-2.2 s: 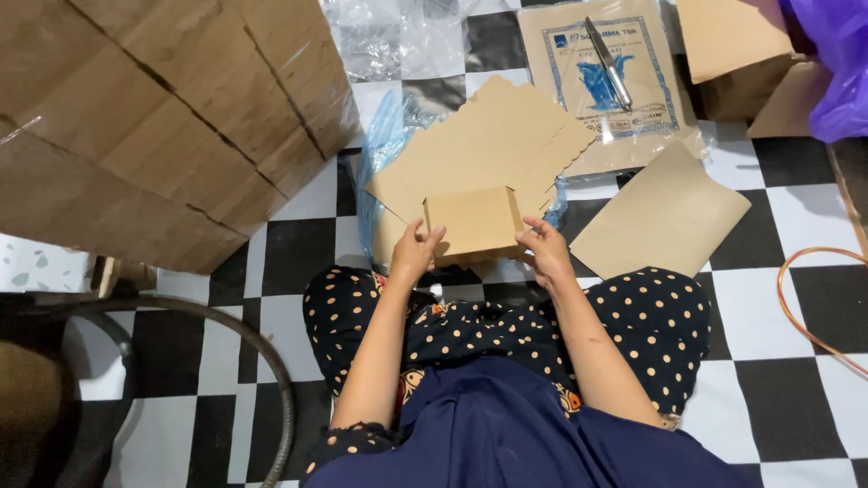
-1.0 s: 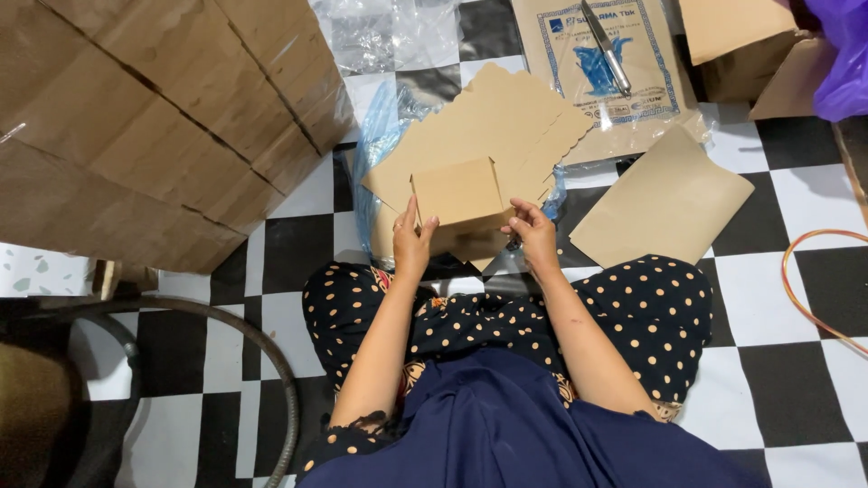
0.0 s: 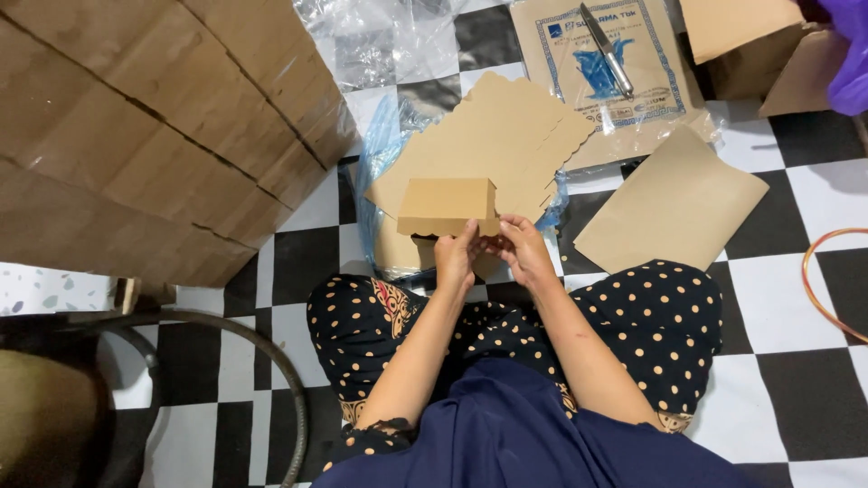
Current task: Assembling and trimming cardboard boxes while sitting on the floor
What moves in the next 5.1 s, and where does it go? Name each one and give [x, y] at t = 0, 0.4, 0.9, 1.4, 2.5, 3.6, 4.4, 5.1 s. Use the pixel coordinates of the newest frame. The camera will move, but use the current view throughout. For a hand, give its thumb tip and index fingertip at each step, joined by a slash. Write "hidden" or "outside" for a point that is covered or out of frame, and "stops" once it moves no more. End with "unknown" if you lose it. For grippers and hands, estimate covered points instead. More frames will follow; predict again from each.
small brown cardboard box: [448, 206] [445, 207] [442, 209] [434, 214] [430, 211] [415, 199] stops
left hand: [478, 222]/[468, 221] [489, 228]/[469, 220] [471, 236]/[455, 242] [470, 235]/[461, 235] [463, 239]/[459, 244] [453, 217]/[447, 221] [452, 221]/[454, 221] [454, 216]/[455, 213]
right hand: [500, 224]/[502, 217] [492, 219]/[499, 206] [489, 220]/[493, 209] [485, 228]/[483, 211] [477, 224]/[471, 223] [463, 212]/[469, 210] [460, 215]/[466, 214] [468, 214]/[466, 212]

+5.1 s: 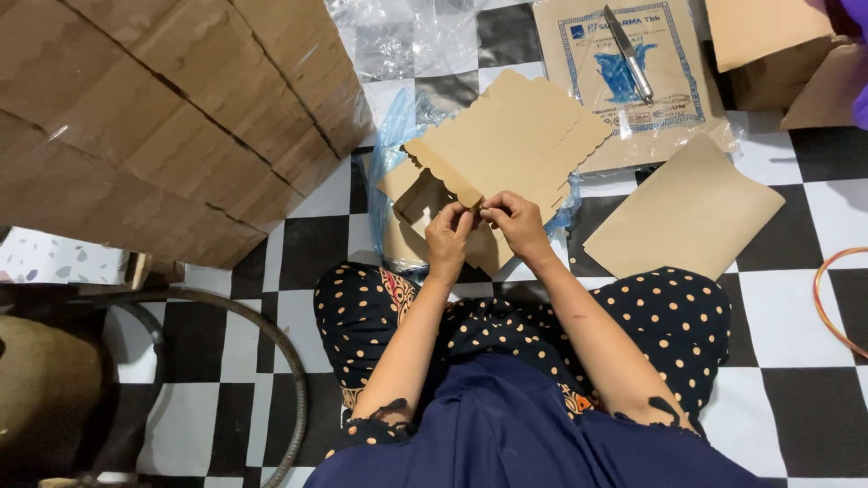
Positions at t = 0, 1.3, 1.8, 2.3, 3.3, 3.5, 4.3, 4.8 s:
small brown cardboard box: [434, 188] [440, 198] [449, 197] [461, 209] [482, 210] [482, 209] [489, 204] [497, 205]
left hand: [471, 211]/[472, 208] [478, 230]/[480, 227] [480, 243]/[484, 235] [440, 199]/[443, 197] [458, 234]/[455, 230] [455, 237]/[453, 239] [457, 238]/[459, 244] [467, 236]/[465, 241]
right hand: [484, 209]/[483, 208] [480, 219]/[486, 204] [462, 218]/[460, 177] [483, 223]/[482, 202] [470, 233]/[476, 217] [479, 237]/[485, 224] [469, 238]/[487, 216] [472, 238]/[480, 230]

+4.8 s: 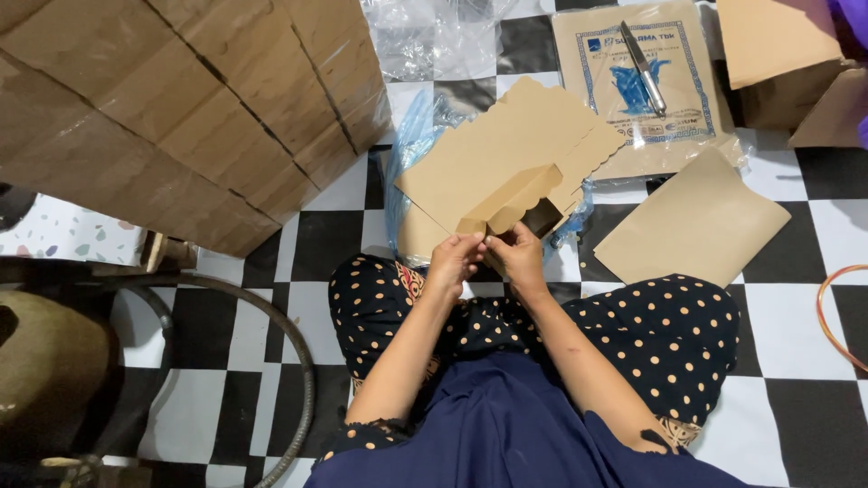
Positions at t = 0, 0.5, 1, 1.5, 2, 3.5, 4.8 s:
small brown cardboard box: [513, 206] [510, 201] [497, 188] [500, 181] [499, 189] [486, 191] [487, 197]
left hand: [482, 235]/[479, 240] [497, 240]/[494, 244] [496, 223]/[495, 204] [500, 203]/[497, 205] [501, 216]/[493, 214] [503, 222]/[501, 220] [504, 244]/[503, 233]
right hand: [487, 237]/[495, 229] [498, 231]/[501, 234] [497, 215]/[501, 214] [503, 221]/[513, 209] [507, 220]/[507, 220] [511, 228]/[511, 229] [512, 237]/[514, 241]

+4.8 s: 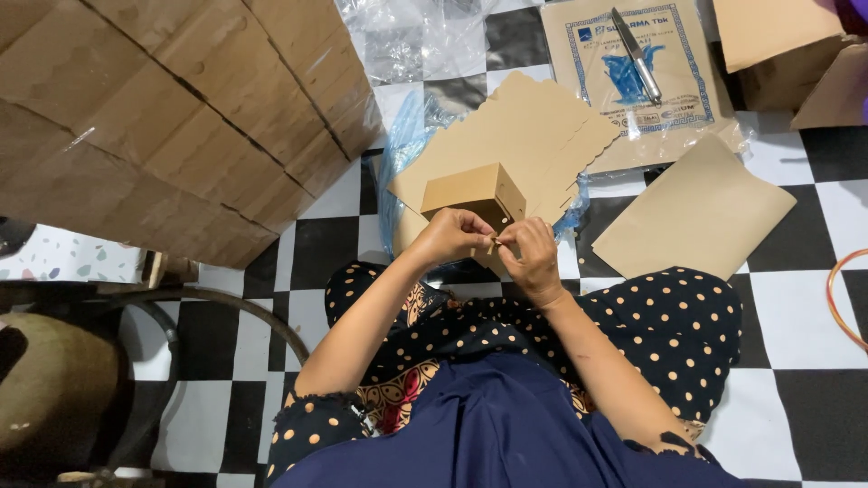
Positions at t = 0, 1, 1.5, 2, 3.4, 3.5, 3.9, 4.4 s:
small brown cardboard box: [473, 199] [474, 207] [472, 216] [467, 215] [455, 206] [457, 206] [454, 204] [448, 208]
left hand: [493, 245]/[492, 234] [493, 247]/[496, 230] [490, 256]/[496, 234] [486, 251]/[487, 243] [491, 252]/[490, 250] [490, 265]/[491, 252] [491, 257]/[489, 250] [504, 247]/[500, 239]
right hand: [500, 238]/[502, 242] [500, 243]/[497, 240] [500, 252]/[508, 236] [496, 250]/[507, 233] [494, 255]/[503, 225] [496, 257]/[503, 226] [501, 250]/[512, 220] [505, 240]/[524, 202]

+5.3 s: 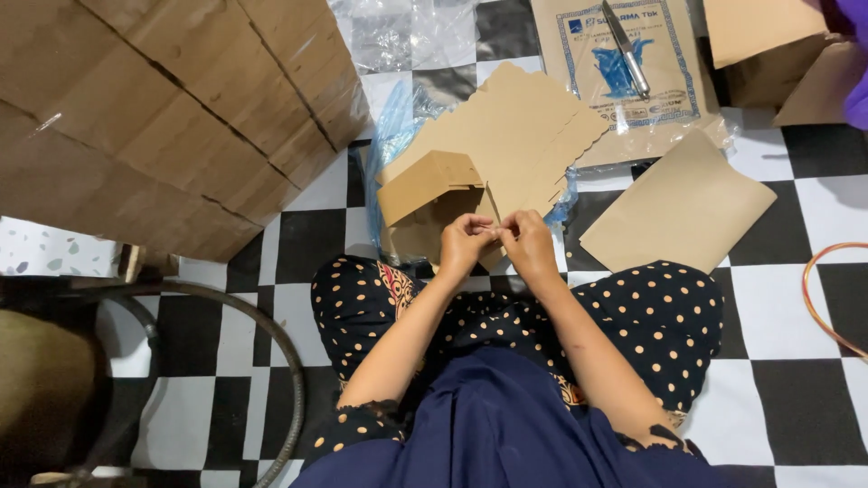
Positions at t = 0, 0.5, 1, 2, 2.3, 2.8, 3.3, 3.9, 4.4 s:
small brown cardboard box: [437, 198] [446, 190] [447, 197] [462, 191] [473, 193] [460, 186] [431, 149] stops
folded brown paper sheet: [679, 207] [679, 207] [679, 207] [679, 207] [679, 207] [679, 207] [679, 207] [686, 204] [657, 147]
left hand: [494, 231]/[488, 220] [493, 241]/[486, 225] [497, 244]/[496, 225] [477, 213]/[474, 195] [433, 185]/[393, 170] [451, 208]/[413, 183] [392, 156]/[357, 149] [423, 178]/[372, 144] [573, 170]/[550, 136]
right hand: [497, 230]/[504, 226] [508, 238]/[515, 243] [510, 238]/[509, 221] [494, 216]/[490, 216] [518, 183]/[511, 190] [488, 211]/[478, 205] [480, 184]/[481, 167] [704, 228]/[726, 225] [695, 152]/[701, 149]

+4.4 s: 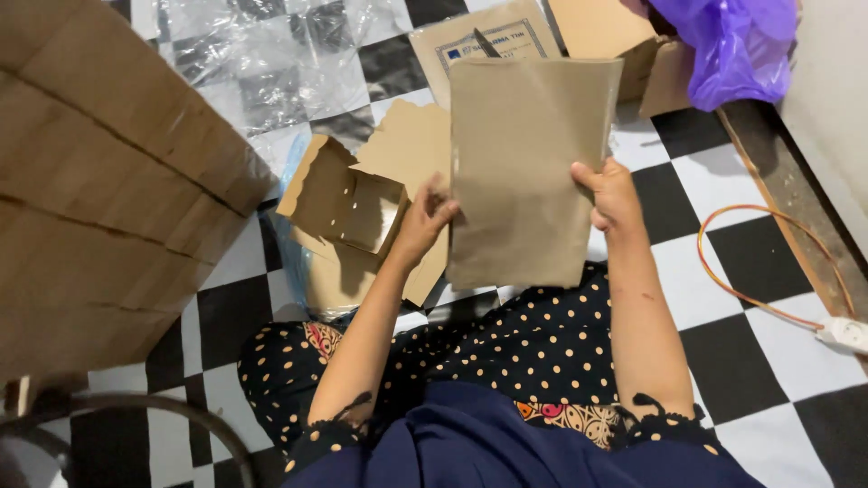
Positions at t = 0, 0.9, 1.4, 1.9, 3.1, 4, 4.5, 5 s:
folded brown paper sheet: [526, 172] [458, 253] [461, 258] [450, 180] [465, 185] [460, 170] stops
steel kitchen knife: [487, 46] [487, 46] [487, 46] [487, 46] [522, 58] [599, 215] [605, 211] [588, 223]
left hand: [462, 203]/[438, 172] [416, 269]/[405, 262] [426, 286]/[419, 272] [426, 221]/[416, 212] [438, 235]/[437, 238] [449, 215]/[447, 224] [449, 222]/[442, 230] [444, 212]/[438, 213]
right hand: [570, 163]/[576, 159] [505, 248]/[504, 238] [520, 194]/[513, 192] [512, 260]/[508, 246] [528, 117]/[534, 109] [614, 273]/[615, 249] [625, 266]/[621, 241] [610, 257]/[605, 242]

